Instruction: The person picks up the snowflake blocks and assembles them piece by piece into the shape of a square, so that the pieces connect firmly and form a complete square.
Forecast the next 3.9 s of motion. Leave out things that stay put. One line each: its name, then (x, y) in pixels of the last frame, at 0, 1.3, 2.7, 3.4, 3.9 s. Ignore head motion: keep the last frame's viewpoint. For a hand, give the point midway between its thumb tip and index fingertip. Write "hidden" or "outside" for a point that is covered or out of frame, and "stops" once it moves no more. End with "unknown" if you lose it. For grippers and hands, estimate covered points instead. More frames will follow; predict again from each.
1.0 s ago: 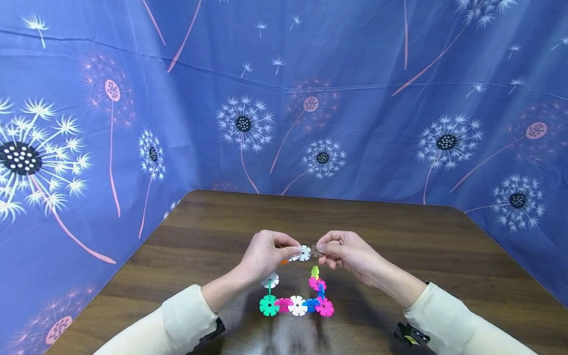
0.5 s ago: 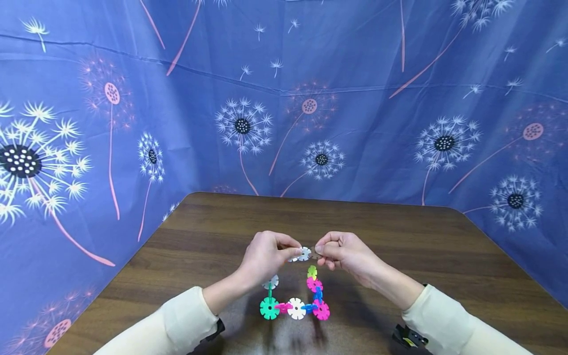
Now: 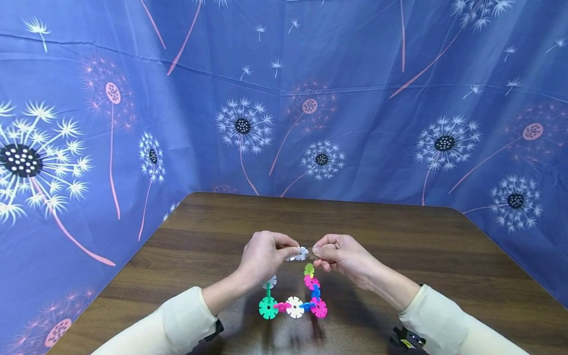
multicolored snowflake block assembly: (293, 288) (301, 284) (302, 296) (305, 300) (321, 255)
gray snowflake block: (312, 253) (306, 244) (305, 256) (308, 255) (327, 233)
left hand: (306, 251) (302, 249) (309, 261) (312, 261) (293, 239)
right hand: (319, 255) (318, 271) (320, 275) (323, 274) (342, 248)

